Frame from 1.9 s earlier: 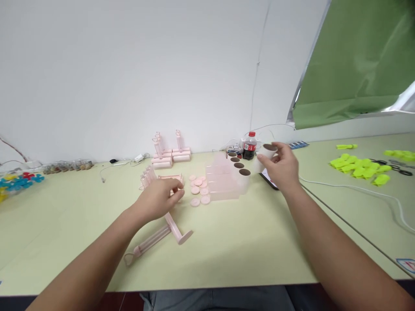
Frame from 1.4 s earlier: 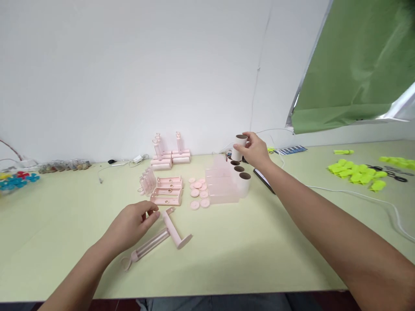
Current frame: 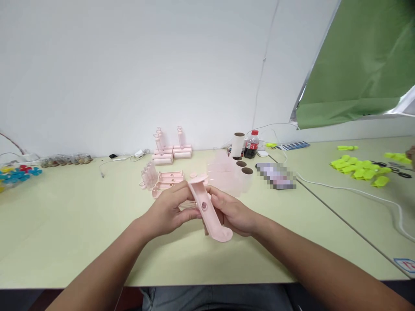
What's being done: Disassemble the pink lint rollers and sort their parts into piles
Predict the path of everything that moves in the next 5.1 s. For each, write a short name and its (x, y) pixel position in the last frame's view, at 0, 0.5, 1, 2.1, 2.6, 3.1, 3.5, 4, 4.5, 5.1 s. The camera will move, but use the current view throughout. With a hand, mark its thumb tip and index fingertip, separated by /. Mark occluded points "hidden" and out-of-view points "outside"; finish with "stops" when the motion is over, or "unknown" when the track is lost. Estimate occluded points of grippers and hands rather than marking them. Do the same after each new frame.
pink roller bracket: (207, 209) (212, 215) (216, 209) (184, 177) (167, 181) (165, 182) stops
translucent pink handle tube: (189, 205) (197, 205) (201, 201) (131, 181) (125, 184) (122, 184) (128, 183) (192, 185) (193, 185) (150, 158)
pink hanging loop cap: hidden hidden hidden (139, 204) (140, 205) (141, 206) (142, 207) (204, 203) (207, 200) (197, 231)
left hand: (203, 212)/(202, 204) (205, 213)/(203, 196) (209, 207)/(203, 203) (149, 179)/(148, 171) (146, 181)/(144, 180) (146, 179)/(144, 179) (149, 180)/(147, 182) (188, 169)/(194, 174) (193, 181)/(197, 188) (159, 162)/(158, 166)
right hand: (210, 196)/(197, 197) (209, 211)/(200, 210) (213, 206)/(210, 211) (180, 178)/(182, 159) (163, 176)/(167, 171) (162, 175)/(167, 174) (173, 215)/(172, 215) (200, 204)/(202, 213) (203, 202)/(203, 213) (196, 239)/(207, 240)

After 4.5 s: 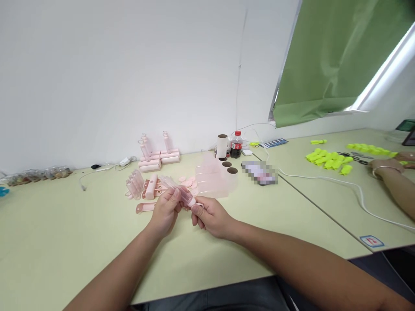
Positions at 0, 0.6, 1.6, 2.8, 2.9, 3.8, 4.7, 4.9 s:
translucent pink handle tube: (177, 191) (133, 166) (129, 192) stops
pink hanging loop cap: (195, 204) (186, 237) (184, 236) (189, 224) (191, 221) (169, 221) (124, 193) (127, 194)
left hand: (180, 186)/(186, 193) (145, 170)/(144, 173) (136, 204)/(134, 203) (134, 196)/(123, 208) (142, 195)/(136, 207) (172, 220)/(169, 228) (127, 197)/(126, 195) (120, 184)/(120, 182)
right hand: (192, 206)/(193, 218) (187, 245)/(198, 245) (188, 241)/(200, 241) (188, 226)/(204, 228) (190, 224)/(205, 226) (189, 233)/(193, 236) stops

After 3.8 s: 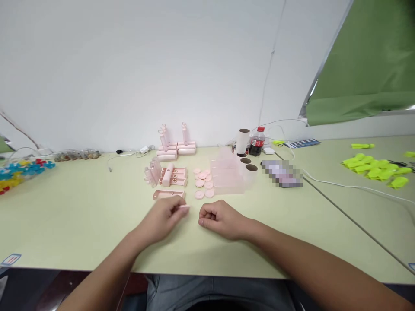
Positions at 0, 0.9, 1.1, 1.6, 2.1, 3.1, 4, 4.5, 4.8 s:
pink hanging loop cap: (184, 207) (143, 177) (145, 178) (145, 178) hidden hidden hidden hidden hidden
translucent pink roller cover: hidden hidden hidden hidden (191, 135) (218, 177) (221, 161) hidden hidden
white adhesive paper roll: hidden hidden hidden hidden (190, 135) (189, 167) (188, 166) (201, 169) (227, 177)
pink roller bracket: hidden hidden hidden hidden (190, 130) (178, 166) (177, 166) (189, 169) (217, 175)
translucent pink handle tube: hidden hidden hidden (163, 137) (176, 122) (158, 166) (158, 167) (168, 169) (204, 175)
pink hanging loop cap: hidden hidden hidden (162, 129) (164, 112) (140, 166) (140, 165) (146, 168) (155, 181)
left hand: (185, 207)/(182, 215) (144, 181)/(144, 179) (139, 169)/(139, 167) (162, 135)/(162, 132) (161, 110)/(163, 111) (177, 163)/(182, 165) (179, 161)/(182, 166) (191, 166)/(195, 175) (215, 191)/(201, 197)
right hand: (201, 222)/(203, 226) (202, 224)/(202, 228) (202, 224)/(201, 228) (202, 224)/(200, 226) (206, 193)/(204, 180) (214, 184)/(216, 168) (213, 158)/(215, 154) (203, 166)/(197, 166) (220, 179)/(220, 172)

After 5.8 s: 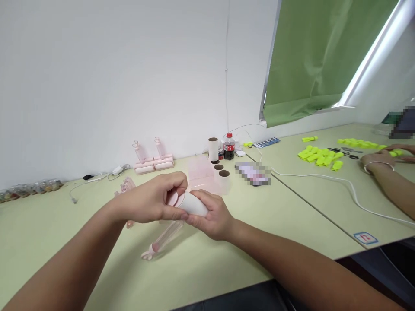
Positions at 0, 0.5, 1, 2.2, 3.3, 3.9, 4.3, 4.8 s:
pink roller bracket: (143, 219) (143, 219) (143, 219) (138, 212) hidden hidden (136, 214) (136, 214)
white adhesive paper roll: (192, 205) (205, 186) (203, 187) (195, 195) (192, 203) (184, 198) (190, 194) (180, 184)
pink roller bracket: (172, 200) (186, 221) (187, 239) (178, 215) stops
translucent pink handle tube: (166, 236) (164, 222) hidden hidden hidden hidden hidden hidden
round pink end cap: hidden (202, 170) (200, 171) (188, 181) (181, 191) (170, 194) (175, 195) hidden
left hand: (185, 216)/(175, 198) (175, 197)/(182, 197) (185, 206)/(188, 208) (179, 195)/(181, 197) (174, 177)/(177, 182) (175, 191)/(171, 190) (180, 192)/(171, 193) (182, 189)/(184, 191)
right hand: (184, 220)/(184, 203) (201, 188)/(202, 188) (200, 190)/(200, 188) (192, 200)/(191, 191) (188, 205)/(187, 202) (196, 193)/(190, 191) (204, 181)/(198, 188) (204, 181)/(197, 186)

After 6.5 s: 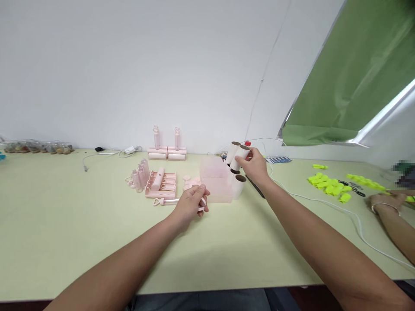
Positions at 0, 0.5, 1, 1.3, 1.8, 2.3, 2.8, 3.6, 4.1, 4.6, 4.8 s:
pink roller bracket: (194, 204) (194, 204) (194, 204) (194, 204) (194, 204) (192, 201) (193, 202) (221, 200) (229, 201) (187, 164) (173, 165)
translucent pink handle tube: (171, 201) (171, 201) (171, 201) (171, 201) (171, 201) (180, 201) (181, 201) (204, 203) (198, 187) (218, 233) (217, 234)
round pink end cap: (202, 204) (202, 201) (201, 195) (204, 195) (190, 175) (186, 179) (186, 179) (186, 179) (186, 179) hidden hidden
round pink end cap: (200, 209) (201, 207) (203, 198) (206, 196) (191, 177) hidden hidden hidden hidden hidden hidden
left hand: (208, 183)/(208, 195) (206, 181)/(207, 193) (201, 181)/(203, 184) (208, 188)/(210, 190) (177, 174)/(179, 173) (177, 204)/(179, 203) (179, 205)/(181, 203) (206, 208)/(203, 201) (203, 195)/(195, 196) (227, 249)/(214, 240) (224, 247)/(213, 239)
right hand: (237, 157)/(242, 151) (233, 158)/(239, 151) (210, 202)/(203, 195) (204, 195)/(202, 191) (190, 174)/(190, 173) (188, 178)/(186, 177) (189, 176)/(186, 174) (214, 192)/(199, 189) (222, 193)/(208, 187) (181, 158)/(192, 146) (170, 163)/(173, 153)

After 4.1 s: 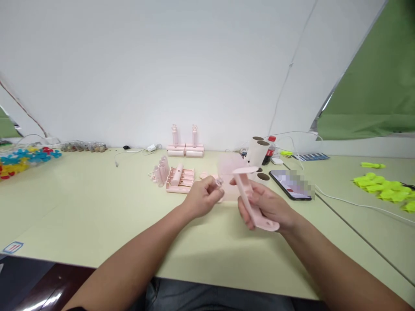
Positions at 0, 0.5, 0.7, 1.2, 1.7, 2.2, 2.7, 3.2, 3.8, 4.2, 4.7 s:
pink roller bracket: (250, 200) (206, 160) (191, 162) (186, 178) (188, 175) stops
translucent pink handle tube: (218, 183) (238, 231) (237, 232) (235, 232) (234, 227) (194, 184) (214, 179) (196, 167) (180, 157) (141, 160) (156, 177)
pink hanging loop cap: hidden hidden hidden hidden hidden (219, 200) (223, 194) (228, 198) stops
left hand: (222, 192)/(214, 193) (247, 249)/(233, 237) (245, 247)/(232, 237) (244, 247)/(232, 238) (242, 241)/(233, 234) (205, 170)/(210, 182) (217, 174)/(217, 193) (199, 169)/(192, 178) (182, 159)/(176, 167) (148, 161)/(145, 166) (160, 185)/(156, 184)
right hand: (242, 191)/(227, 185) (199, 155)/(210, 143) (188, 160)/(191, 150) (183, 171)/(187, 169) (187, 157)/(190, 151) (223, 188)/(216, 203) (226, 195)/(229, 207) (223, 201)/(230, 203) (222, 201)/(228, 202) stops

